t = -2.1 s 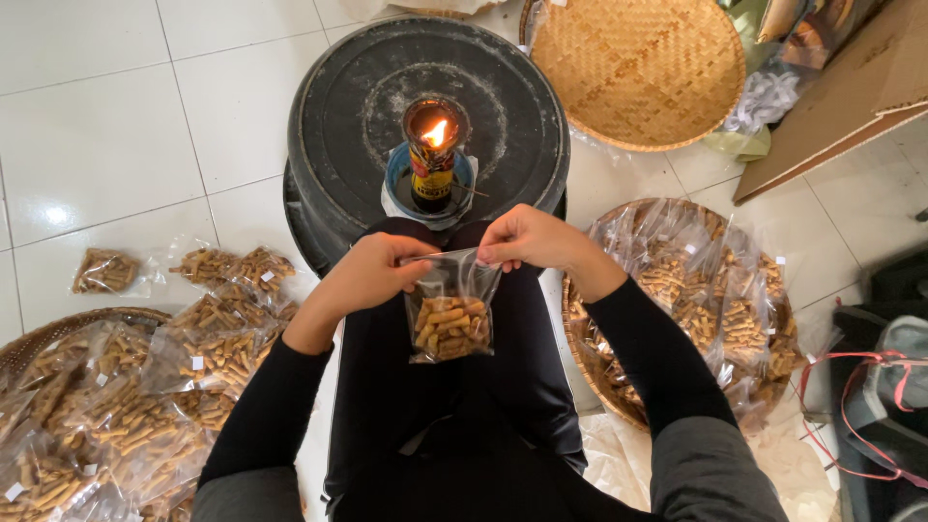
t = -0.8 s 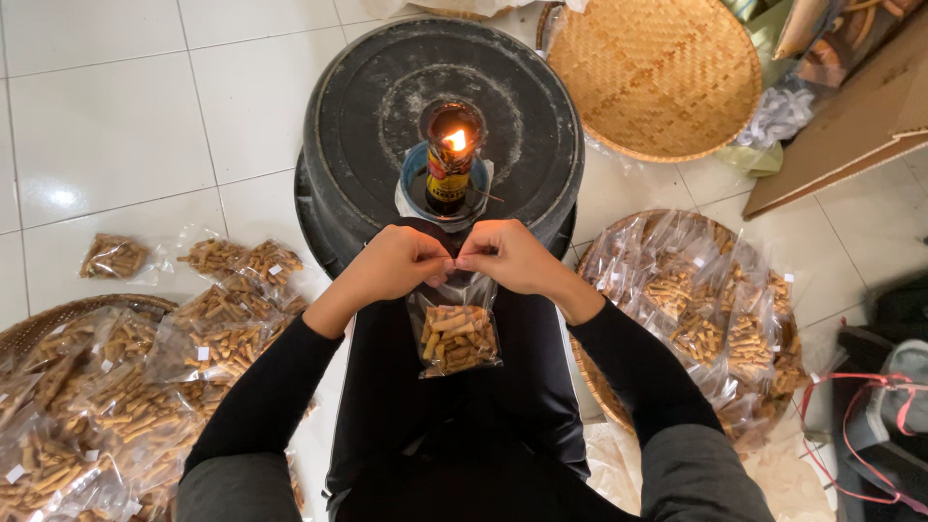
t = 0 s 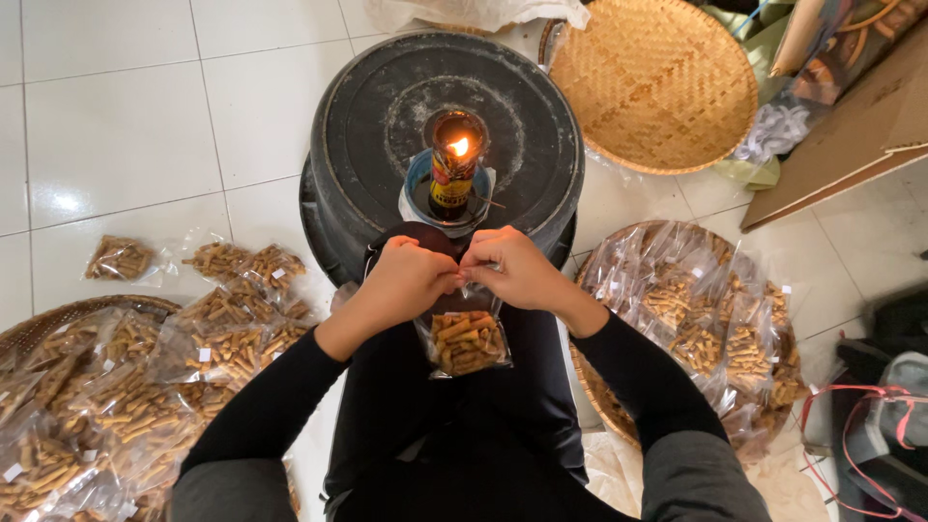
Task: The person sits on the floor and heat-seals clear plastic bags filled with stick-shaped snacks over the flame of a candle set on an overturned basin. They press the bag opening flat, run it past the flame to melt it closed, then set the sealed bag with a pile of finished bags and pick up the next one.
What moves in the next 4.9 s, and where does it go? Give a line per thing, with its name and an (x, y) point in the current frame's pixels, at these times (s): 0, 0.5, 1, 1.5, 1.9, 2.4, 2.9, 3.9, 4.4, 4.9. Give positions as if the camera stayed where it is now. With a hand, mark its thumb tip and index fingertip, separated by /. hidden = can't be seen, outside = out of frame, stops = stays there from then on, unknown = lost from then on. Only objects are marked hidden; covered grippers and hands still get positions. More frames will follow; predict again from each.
clear bag of snack sticks: (465, 334) (458, 338) (461, 326) (461, 319) (462, 313) (461, 303) (456, 266) (466, 249) (468, 247) (472, 244)
left hand: (459, 286)/(454, 280) (450, 280)/(447, 287) (450, 271)/(449, 277) (454, 262)/(449, 267) (437, 260)/(436, 263) (419, 253)/(421, 240) (434, 189)/(431, 193) (435, 183)/(440, 192) stops
right hand: (464, 274)/(466, 273) (480, 269)/(487, 269) (486, 262)/(477, 254) (467, 262)/(468, 259) (489, 244)/(477, 248) (478, 232)/(467, 234) (468, 187)/(459, 188) (475, 173)/(470, 182) (481, 172)/(477, 180) (485, 169)/(481, 176)

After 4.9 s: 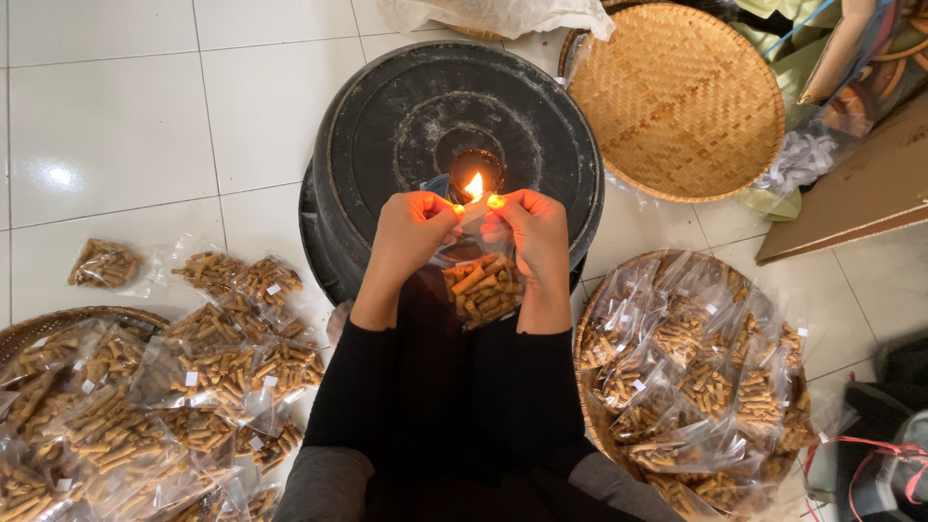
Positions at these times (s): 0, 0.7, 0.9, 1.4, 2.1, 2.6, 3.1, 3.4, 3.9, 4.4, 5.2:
clear bag of snack sticks: (481, 278) (485, 274) (484, 273) (486, 270) (491, 265) (494, 262) (500, 259) (504, 257) (508, 257) (516, 258) (526, 263)
left hand: (453, 213)/(455, 224) (451, 209)/(451, 218) (453, 208)/(452, 213) (451, 207)/(449, 203) (451, 209)/(441, 192) (446, 210)/(437, 193) (445, 210)/(436, 192) (447, 209)/(438, 189) (452, 209)/(439, 184) (460, 207)/(433, 190) (477, 208)/(437, 201)
right hand: (500, 197)/(495, 205) (506, 190)/(501, 198) (508, 189)/(503, 197) (511, 187)/(507, 196) (520, 185)/(517, 195) (529, 183)/(524, 191) (535, 179)/(532, 187) (542, 179)/(539, 187) (550, 179)/(547, 185) (561, 181)/(557, 186) (576, 187)/(574, 194)

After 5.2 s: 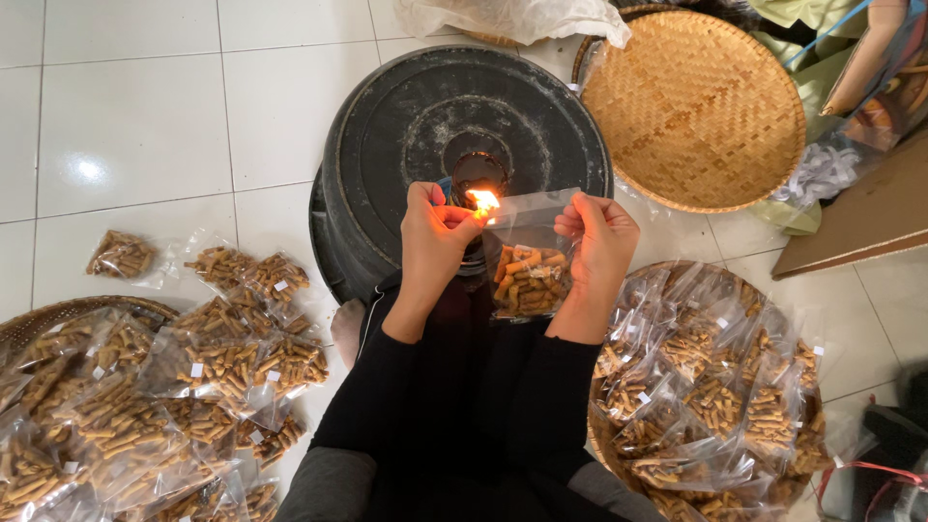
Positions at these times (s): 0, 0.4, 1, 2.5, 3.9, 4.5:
clear bag of snack sticks: (529, 268) (531, 268) (522, 266) (475, 273) (463, 413) (468, 429)
left hand: (481, 212)/(442, 203) (482, 211)/(443, 203) (470, 209)/(436, 202) (413, 245)/(378, 243) (439, 339)/(416, 345) (452, 345)/(427, 355)
right hand: (584, 194)/(581, 201) (584, 194)/(581, 201) (573, 189)/(570, 193) (509, 190)/(504, 195) (479, 363)/(488, 311) (454, 363)/(457, 349)

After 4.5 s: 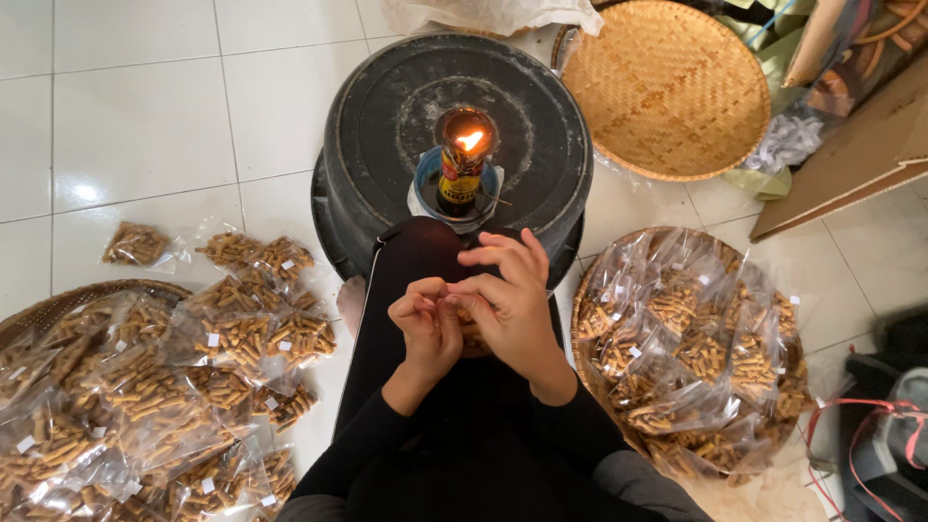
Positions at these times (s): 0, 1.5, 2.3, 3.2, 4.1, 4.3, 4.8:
clear bag of snack sticks: (468, 326) (146, 365) (150, 344) stops
clear bag of snack sticks: (625, 393) (620, 371) (620, 301) (489, 336) (493, 312) (487, 309) (483, 301)
left hand: (451, 297)/(429, 303) (194, 388)/(184, 390) (448, 264)/(445, 236) (478, 304)/(479, 271) (469, 282)/(464, 274) (473, 290)/(456, 276) (450, 278)/(453, 267)
right hand: (454, 298)/(456, 283) (625, 325)/(664, 336) (657, 317)/(660, 320) (554, 318)/(509, 265) (542, 289)/(510, 262) (538, 272)/(516, 262) (542, 262)/(537, 257)

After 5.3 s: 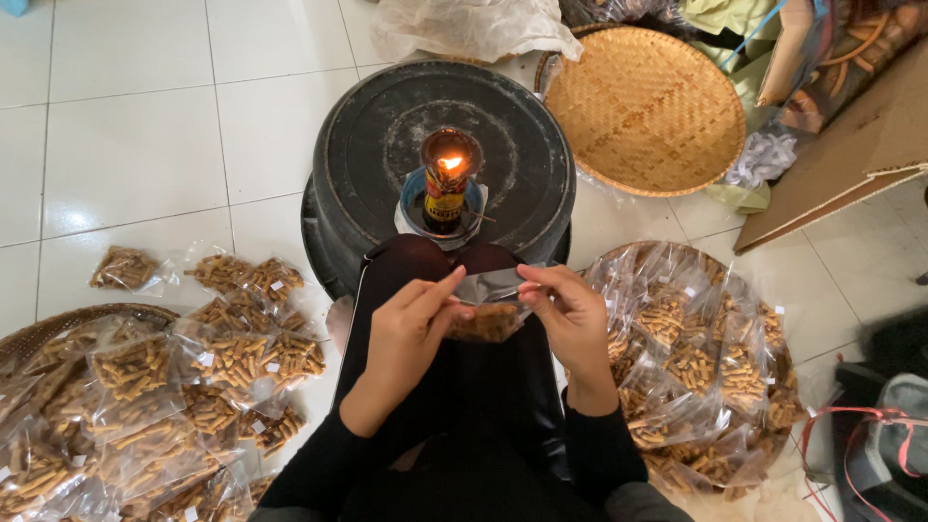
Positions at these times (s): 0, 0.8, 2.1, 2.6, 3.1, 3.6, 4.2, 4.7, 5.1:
clear bag of snack sticks: (484, 312) (475, 295) (474, 300) (476, 303) (480, 314) (475, 352) (458, 304) (452, 291) (451, 277)
left hand: (455, 305)/(460, 271) (455, 247)/(460, 241) (465, 255)/(464, 260) (438, 263)/(437, 263) (474, 293)/(466, 275) (467, 338)/(468, 337) (448, 261)/(445, 261) (435, 230)/(438, 231) (427, 218)/(428, 220)
right hand: (525, 291)/(523, 268) (510, 243)/(511, 247) (481, 257)/(484, 259) (494, 263)/(497, 266) (477, 282)/(480, 282) (503, 332)/(508, 332) (492, 237)/(491, 250) (449, 231)/(449, 223) (464, 205)/(452, 206)

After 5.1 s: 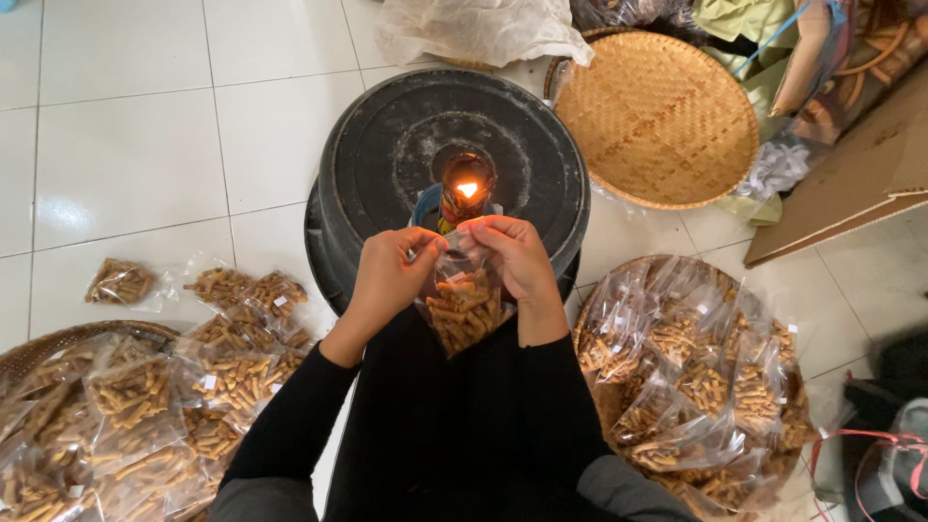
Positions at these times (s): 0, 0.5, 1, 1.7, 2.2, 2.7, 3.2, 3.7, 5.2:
clear bag of snack sticks: (464, 302) (476, 287) (474, 282) (472, 283) (473, 281) (475, 276) (476, 272) (477, 270) (483, 263)
left hand: (440, 242)/(440, 243) (445, 230)/(443, 232) (437, 225)/(441, 233) (433, 227)/(438, 237) (439, 219)/(442, 229) (440, 214)/(444, 223) (439, 213)/(444, 219) (439, 211)/(441, 216) (445, 213)/(423, 193)
right hand: (478, 225)/(465, 227) (485, 207)/(484, 212) (482, 204)/(481, 212) (482, 208)/(478, 214) (486, 201)/(483, 208) (489, 197)/(486, 202) (493, 193)/(489, 198) (496, 192)/(493, 196) (513, 188)/(510, 195)

